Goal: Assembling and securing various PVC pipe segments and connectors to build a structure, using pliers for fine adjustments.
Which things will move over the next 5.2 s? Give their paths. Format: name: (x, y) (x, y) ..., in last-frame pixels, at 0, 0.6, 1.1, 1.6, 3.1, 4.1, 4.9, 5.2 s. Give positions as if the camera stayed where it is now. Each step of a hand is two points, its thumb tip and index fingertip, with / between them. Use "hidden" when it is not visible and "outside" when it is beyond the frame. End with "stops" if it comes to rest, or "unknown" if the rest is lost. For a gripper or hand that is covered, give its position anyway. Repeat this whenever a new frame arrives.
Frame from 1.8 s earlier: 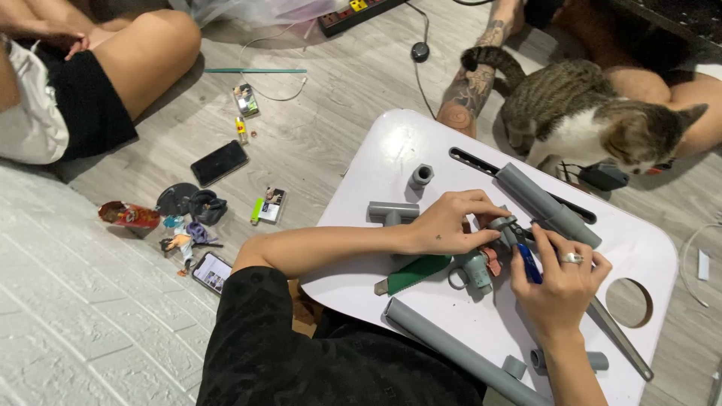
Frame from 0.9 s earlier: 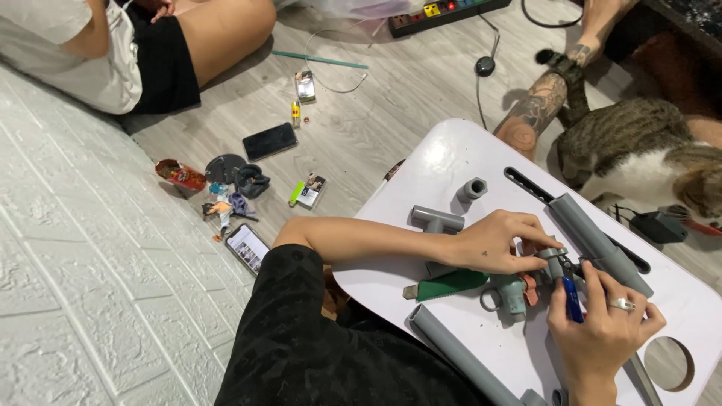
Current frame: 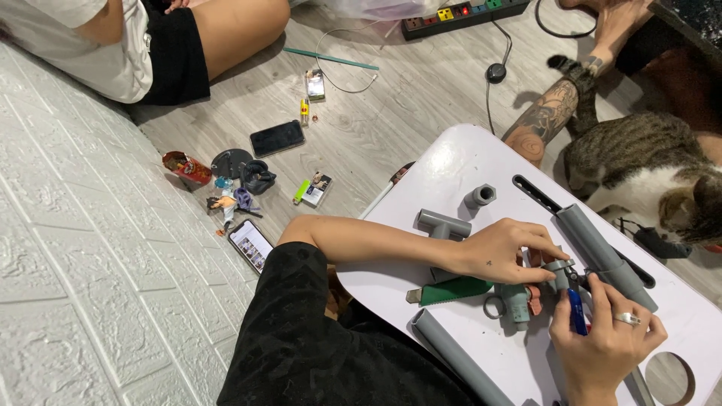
blue-handled pliers: (579, 302) (581, 297) (607, 304) (605, 300) (598, 297) (598, 300) (606, 300) (605, 297)
small gray PVC piece with round lobes: (560, 273) (564, 265) (585, 270) (579, 265) (580, 272) (570, 270) (581, 268) (579, 269)
left hand: (545, 277)/(563, 264) (548, 268)/(569, 252) (576, 269)/(593, 253) (570, 262)/(587, 249) (574, 272)/(586, 261) (560, 266)/(573, 252) (577, 264)/(590, 247) (572, 262)/(587, 247)
right hand: (569, 296)/(593, 280) (570, 291)/(594, 268) (592, 290)/(620, 278) (590, 284)/(620, 273) (591, 287)/(612, 275) (588, 290)/(607, 279) (597, 287)/(619, 278) (595, 286)/(617, 276)

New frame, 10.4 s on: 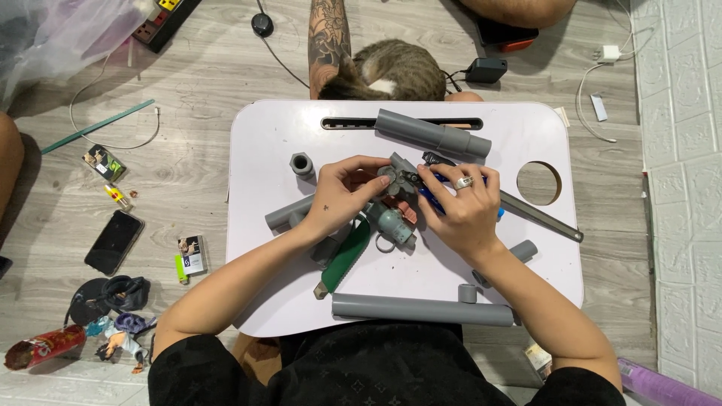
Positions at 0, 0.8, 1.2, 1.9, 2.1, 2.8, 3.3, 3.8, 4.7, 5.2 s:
left hand: (388, 181)/(391, 160) (386, 178)/(389, 160) (386, 180)/(389, 160) (386, 183)/(388, 163) (385, 180)/(386, 161) (388, 183)/(388, 161) (392, 189)/(390, 164) (398, 194)/(393, 172) stops

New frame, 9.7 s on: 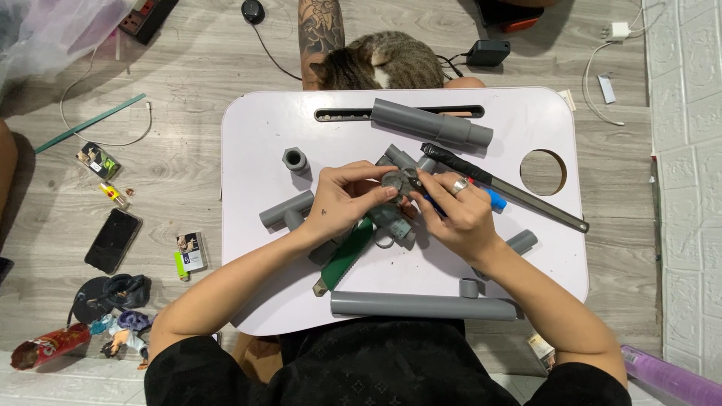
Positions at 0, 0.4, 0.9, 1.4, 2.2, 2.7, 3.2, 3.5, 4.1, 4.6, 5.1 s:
left hand: (392, 191)/(392, 164) (394, 184)/(392, 158) (388, 177)/(386, 156) stops
right hand: (413, 187)/(417, 174) (410, 185)/(417, 164) (416, 182)/(417, 162) (419, 182)/(415, 165) (419, 176)/(412, 166) (415, 182)/(413, 166) (409, 185)/(411, 167) (414, 179)/(414, 166) (417, 181)/(413, 168) (413, 189)/(410, 175) (410, 202)/(402, 184)

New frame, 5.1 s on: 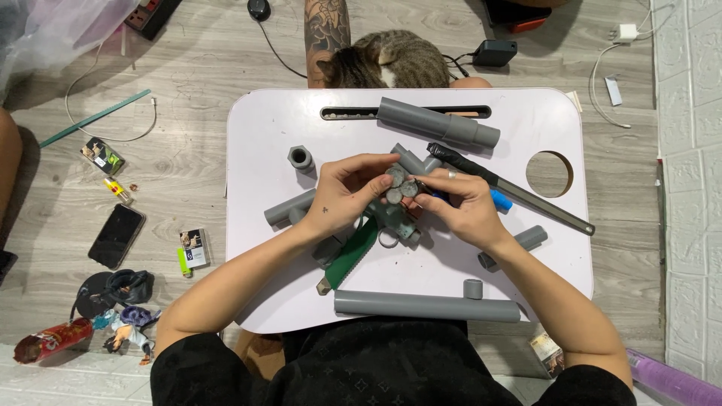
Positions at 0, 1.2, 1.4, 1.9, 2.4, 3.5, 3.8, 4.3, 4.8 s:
small gray PVC piece with round lobes: (398, 186) (377, 172) (375, 171) stops
left hand: (393, 175)/(398, 153) (401, 188)/(406, 185) (400, 184)/(403, 183) (397, 180)/(400, 179) (397, 181)/(400, 180) (399, 181)/(401, 180) (397, 180)/(400, 179) stops
right hand: (414, 199)/(407, 181) (406, 216)/(401, 195) (407, 217)/(402, 196) (409, 211)/(405, 192) (409, 208)/(405, 192) (406, 209)/(402, 193) (406, 206)/(402, 192) (415, 198)/(411, 184) (414, 198)/(411, 184)

